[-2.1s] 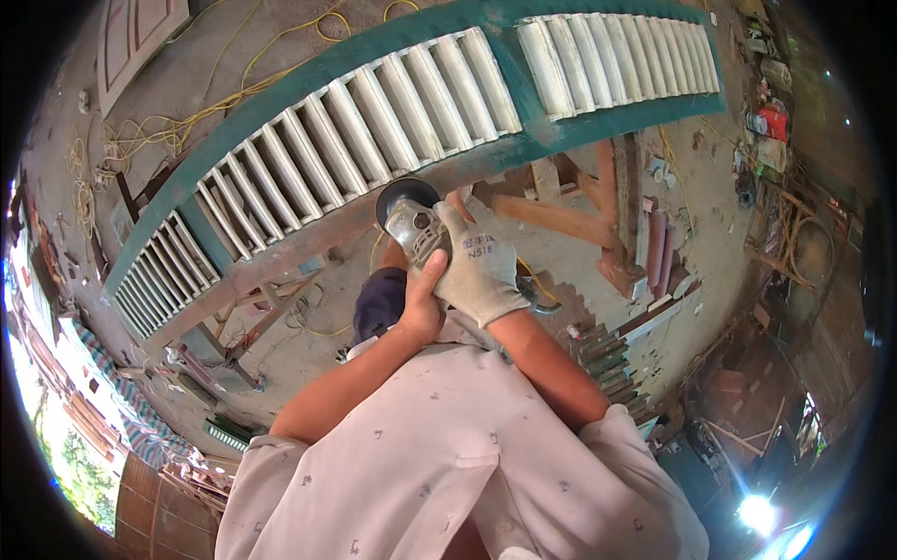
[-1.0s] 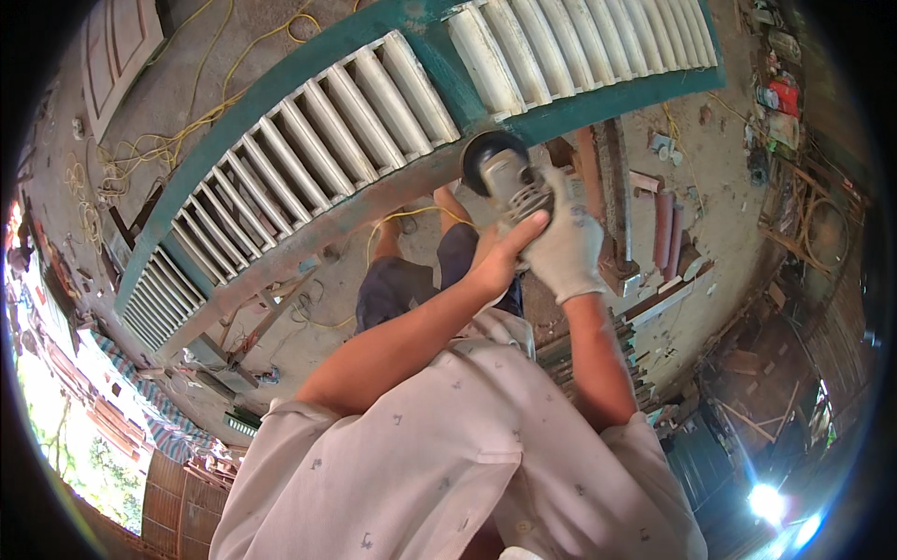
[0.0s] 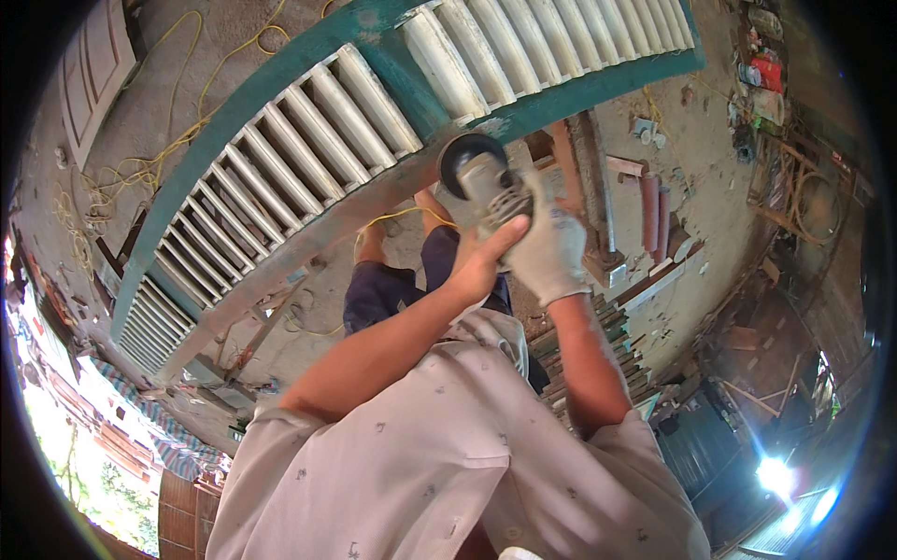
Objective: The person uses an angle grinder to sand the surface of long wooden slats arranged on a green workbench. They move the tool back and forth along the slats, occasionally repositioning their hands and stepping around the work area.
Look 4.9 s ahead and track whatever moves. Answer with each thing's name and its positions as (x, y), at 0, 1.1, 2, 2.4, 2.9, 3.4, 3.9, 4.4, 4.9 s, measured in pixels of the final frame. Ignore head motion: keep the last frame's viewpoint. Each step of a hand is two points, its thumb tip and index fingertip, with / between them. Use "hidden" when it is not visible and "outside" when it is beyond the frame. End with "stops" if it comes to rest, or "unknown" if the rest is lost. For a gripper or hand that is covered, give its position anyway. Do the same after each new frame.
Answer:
angle grinder with sanding disc: (499, 196) (427, 226) (486, 188) (481, 189) (485, 175) (483, 180) (484, 188) (487, 188) (467, 214)
left hand: (519, 220)/(526, 211) (443, 244)/(466, 229) (501, 208)/(518, 197) (500, 205)/(515, 195) (508, 191)/(501, 172) (506, 201)/(506, 184) (502, 207)/(513, 202) (506, 203)/(516, 200) (488, 233)/(503, 225)
right hand: (486, 223)/(520, 173) (434, 254)/(435, 192) (485, 218)/(493, 157) (483, 217)/(490, 154) (487, 204)/(498, 141) unknown

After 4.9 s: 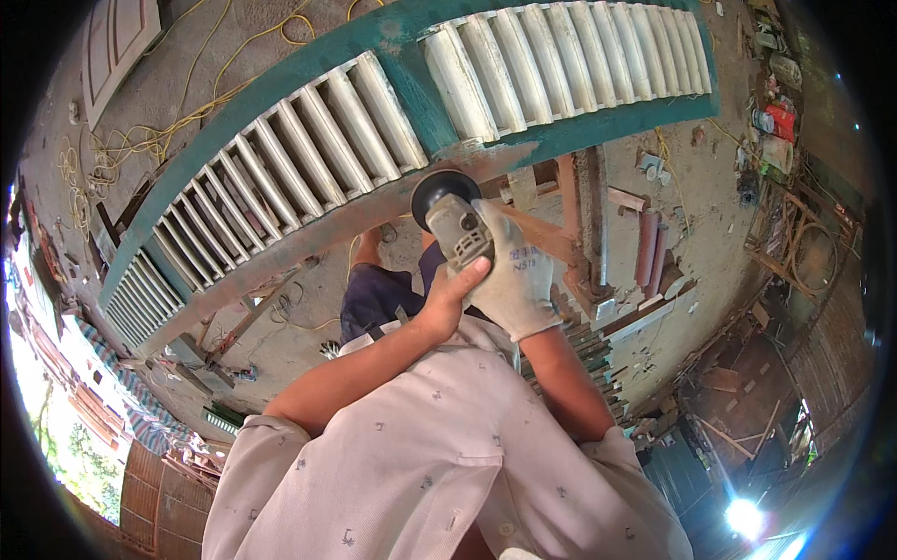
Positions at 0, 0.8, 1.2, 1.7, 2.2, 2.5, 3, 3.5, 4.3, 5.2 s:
angle grinder with sanding disc: (464, 235) (464, 225) (409, 250) (482, 220) (443, 230) (492, 210) (395, 247) (287, 296) (422, 241) (264, 312)
left hand: (482, 257)/(498, 249) (480, 245)/(497, 241) (424, 271)/(447, 250) (500, 246)/(511, 235) (462, 252)/(482, 240) (506, 233)/(520, 224) (412, 268)/(435, 248) (290, 309)/(330, 282) (438, 269)/(466, 247) (268, 327)/(297, 299)
right hand: (461, 259)/(480, 203) (453, 254)/(483, 193) (415, 273)/(428, 214) (470, 252)/(499, 196) (445, 257)/(459, 198) (480, 239)/(508, 183) (391, 278)/(400, 224) (297, 315)/(289, 268) (414, 273)/(435, 214) (272, 331)/(259, 287)

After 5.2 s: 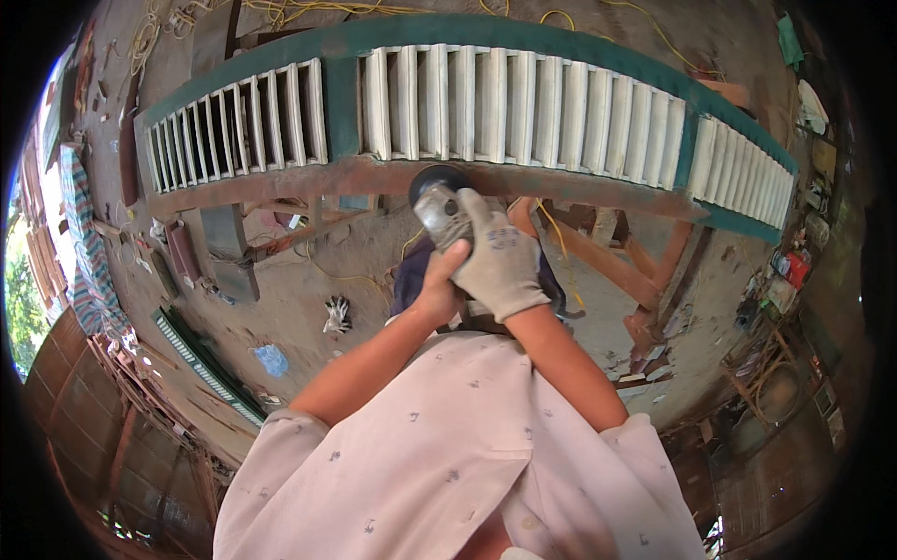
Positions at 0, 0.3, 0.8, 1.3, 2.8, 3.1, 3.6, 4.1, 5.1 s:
angle grinder with sanding disc: (448, 224) (533, 224) (373, 221) (426, 232) (627, 243) (563, 229) (640, 239) (669, 239) (510, 219)
left hand: (459, 242)/(483, 230) (547, 249)/(555, 241) (383, 240)/(419, 226) (437, 251)/(464, 237) (634, 265)/(631, 266) (582, 254)/(585, 244) (649, 260)/(645, 259) (678, 262)/(666, 266) (518, 238)/(538, 239)
right hand: (451, 249)/(466, 196) (514, 251)/(547, 204) (387, 246)/(391, 196) (428, 254)/(450, 202) (611, 262)/(645, 230) (560, 256)/(589, 216) (633, 259)/(659, 229) (654, 256)/(682, 233) (516, 248)/(539, 205)

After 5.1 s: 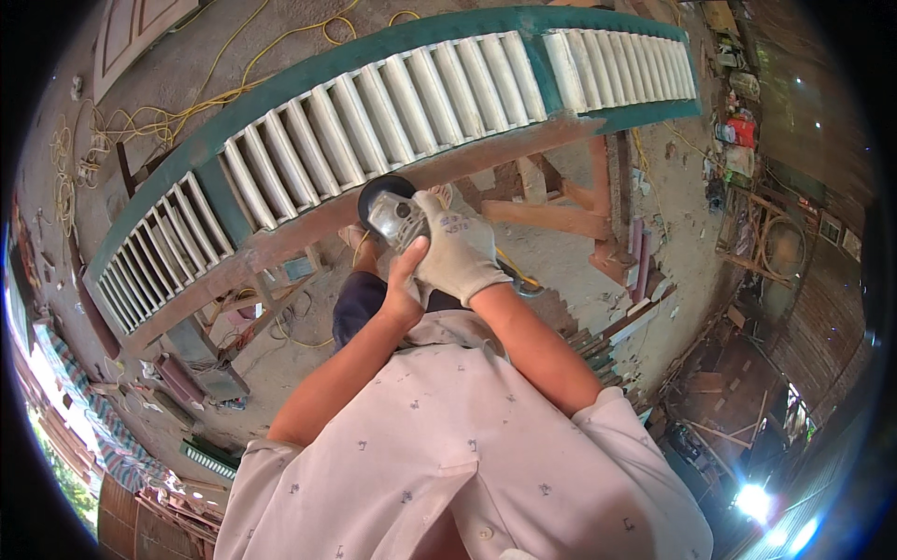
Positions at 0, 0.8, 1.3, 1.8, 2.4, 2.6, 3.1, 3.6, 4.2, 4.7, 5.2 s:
angle grinder with sanding disc: (402, 225) (603, 169) (635, 257) (627, 305) (669, 329) (695, 321) (705, 286) (685, 265) (682, 205) (604, 204) (595, 202)
long green shutter with white slats: (381, 118) (381, 118) (381, 118) (381, 118) (381, 118) (381, 118) (385, 103) (393, 109) (443, 134) stops
left hand: (416, 238)/(441, 230) (606, 187)/(587, 185) (447, 209)/(453, 160) (388, 286)/(381, 282) (453, 244)/(443, 238) (525, 221)/(511, 214) (605, 55)/(588, 21) (588, 37)/(544, 27) (650, 240)/(631, 232) (615, 217)/(608, 207) (610, 212)/(603, 202)
right hand: (416, 249)/(421, 200) (593, 180)/(609, 156) (668, 237)/(651, 220) (668, 304)/(655, 280) (700, 342)/(694, 318) (723, 334)/(716, 309) (730, 292)/(718, 275) (704, 260)/(692, 250) (674, 217)/(685, 191) (608, 223)/(614, 180) (598, 223)/(603, 178)

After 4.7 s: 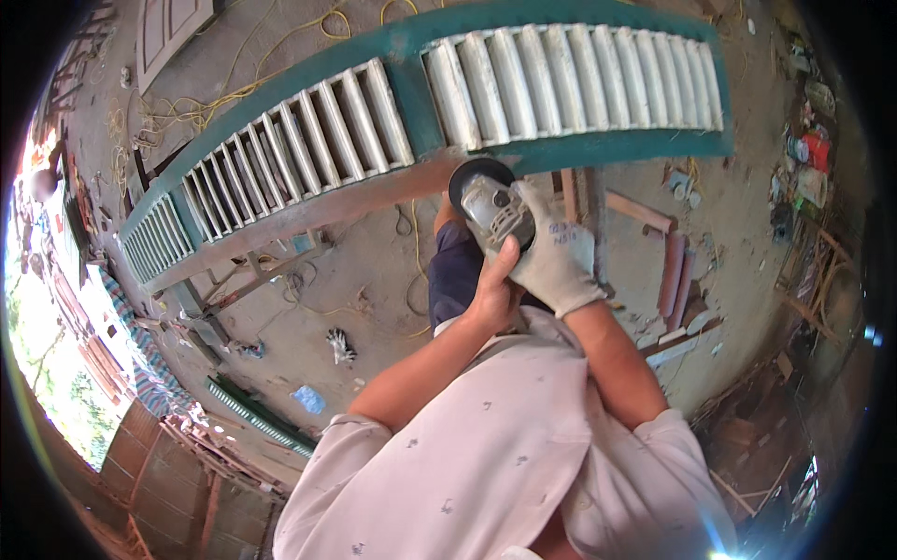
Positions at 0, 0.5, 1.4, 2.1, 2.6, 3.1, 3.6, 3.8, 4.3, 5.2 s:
angle grinder with sanding disc: (500, 217) (484, 214) (543, 210) (506, 215) (525, 207) (527, 213) (612, 198) (559, 208) (538, 206) (533, 197)
left hand: (507, 237)/(529, 221) (493, 230)/(516, 213) (551, 232)/(561, 220) (515, 236)/(531, 223) (538, 228)/(553, 216) (545, 233)/(556, 218) (623, 223)/(630, 217) (569, 231)/(582, 220) (550, 230)/(567, 220) (546, 214)/(566, 208)
right hand: (498, 244)/(519, 184) (482, 243)/(502, 181) (526, 233)/(555, 182) (492, 248)/(525, 190) (518, 234)/(544, 178) (521, 241)/(549, 186) (588, 224)/(625, 183) (553, 236)/(577, 180) (543, 235)/(550, 175) (540, 225)/(547, 166)

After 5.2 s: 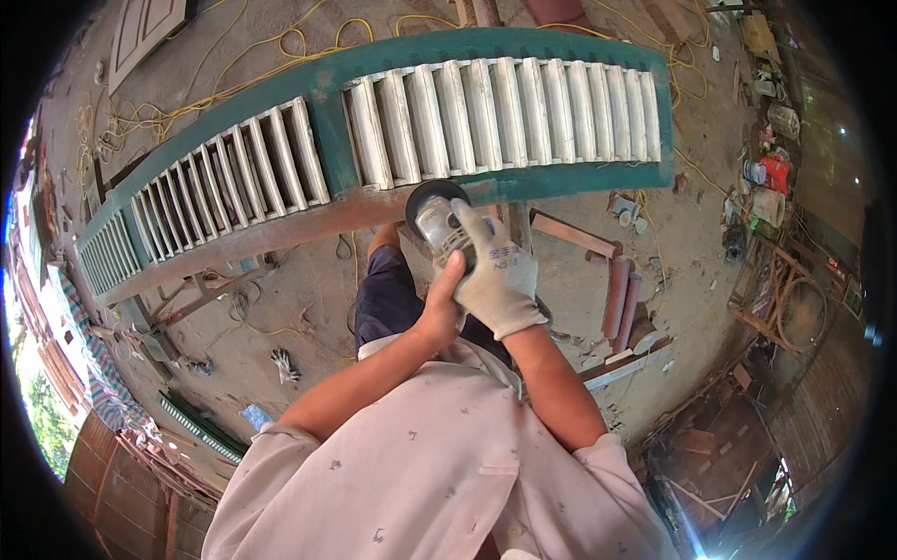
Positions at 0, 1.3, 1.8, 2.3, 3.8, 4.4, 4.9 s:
angle grinder with sanding disc: (447, 235) (501, 232) (495, 232) (582, 218) (388, 247) (484, 236) (470, 236)
left hand: (458, 253)/(484, 245) (509, 253)/(529, 245) (508, 250)/(528, 241) (586, 232)/(598, 240) (395, 265)/(435, 252) (489, 257)/(508, 250) (476, 257)/(500, 249)
right hand: (453, 263)/(461, 204) (501, 256)/(516, 203) (504, 257)/(514, 207) (575, 239)/(595, 199) (403, 273)/(403, 221) (473, 262)/(496, 208) (474, 262)/(487, 209)

